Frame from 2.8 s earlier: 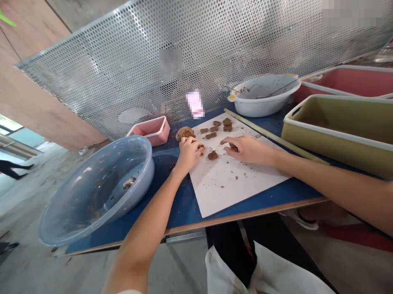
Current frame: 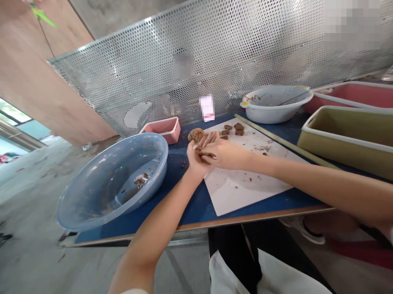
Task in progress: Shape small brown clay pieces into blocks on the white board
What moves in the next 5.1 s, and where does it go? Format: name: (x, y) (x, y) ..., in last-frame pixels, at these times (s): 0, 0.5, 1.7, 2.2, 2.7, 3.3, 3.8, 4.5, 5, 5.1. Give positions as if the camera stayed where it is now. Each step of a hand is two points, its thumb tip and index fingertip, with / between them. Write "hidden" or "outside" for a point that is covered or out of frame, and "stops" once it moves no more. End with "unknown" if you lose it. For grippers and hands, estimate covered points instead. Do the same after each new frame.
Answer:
small brown clay pellet: (202, 155) hidden hidden hidden hidden hidden hidden hidden (190, 150) (191, 150)
left hand: (195, 135)/(212, 133) (205, 135)/(210, 129) (185, 139)/(186, 129) (191, 134)/(194, 126) (192, 134)/(195, 125) unknown
right hand: (204, 156)/(204, 160) (191, 153)/(182, 141) (179, 163)/(162, 137) (183, 160)/(172, 134) (185, 163)/(175, 135) (181, 153)/(172, 124) (183, 137)/(182, 116) (183, 142)/(179, 131) unknown

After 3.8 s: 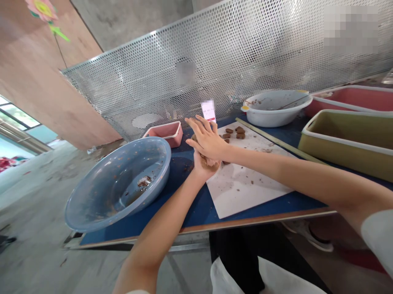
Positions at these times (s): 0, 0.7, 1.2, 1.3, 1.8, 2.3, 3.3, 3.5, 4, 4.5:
small brown clay pellet: hidden hidden (193, 153) (193, 153) (219, 146) (224, 144) (223, 156) hidden hidden hidden
left hand: (200, 138)/(212, 135) (192, 138)/(201, 133) (188, 142)/(199, 131) (187, 141)/(199, 131) (190, 139)/(200, 134) (196, 140)/(203, 135) (201, 141)/(204, 137) stops
right hand: (186, 141)/(185, 120) (186, 145)/(182, 135) unknown

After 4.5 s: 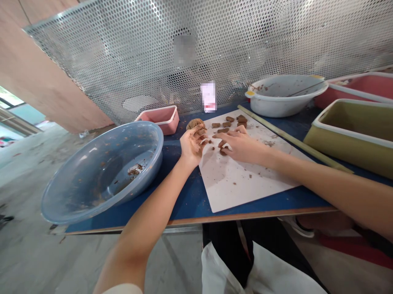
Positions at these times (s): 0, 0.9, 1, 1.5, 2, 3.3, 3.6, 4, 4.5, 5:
left hand: (196, 129)/(201, 125) (197, 130)/(202, 126) (198, 130)/(202, 127) (220, 146)/(220, 145) (222, 148)/(222, 148) stops
right hand: (224, 147)/(214, 140) (224, 147)/(214, 140) (224, 144)/(215, 134) (229, 140)/(224, 137) (228, 140)/(224, 139) (227, 146)/(229, 151) (227, 144)/(226, 146) (227, 146)/(226, 149) (227, 146)/(226, 148) (225, 146)/(231, 148)

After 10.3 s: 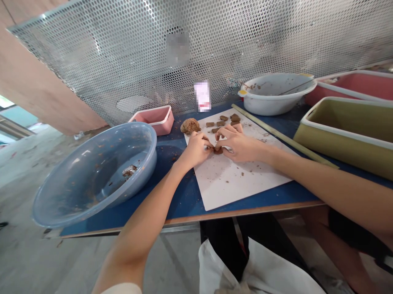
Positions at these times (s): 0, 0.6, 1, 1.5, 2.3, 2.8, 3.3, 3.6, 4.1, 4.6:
right hand: (224, 147)/(220, 153) (224, 142)/(218, 146) (221, 146)/(218, 150) (222, 147)/(218, 151) (224, 144)/(221, 148) (226, 144)/(220, 147) (232, 140)/(221, 149) (232, 141)/(221, 150) (231, 142)/(220, 148) (221, 142)/(218, 145)

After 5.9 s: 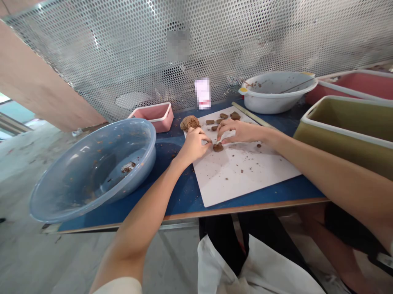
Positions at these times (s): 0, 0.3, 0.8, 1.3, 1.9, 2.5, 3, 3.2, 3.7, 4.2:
tiny brown clay bit: hidden hidden hidden (207, 143) (206, 135) (208, 134) (213, 137) (213, 137) (212, 134) (204, 137)
left hand: (211, 143)/(212, 144) (210, 143)/(211, 142) (208, 146)/(208, 145) (208, 145)/(210, 145) (210, 134)/(209, 135) (212, 134)/(210, 135) (215, 136)/(213, 138) (217, 137)/(214, 139) (208, 129)/(212, 135) (198, 119)/(215, 123)
right hand: (221, 142)/(217, 143) (220, 145)/(218, 145) (221, 141)/(218, 139) (215, 145)/(216, 144) (215, 145)/(217, 145) (214, 142)/(216, 143) (211, 137)/(216, 138) (212, 138)/(214, 137) (213, 134)/(214, 137) (206, 141)/(202, 141)

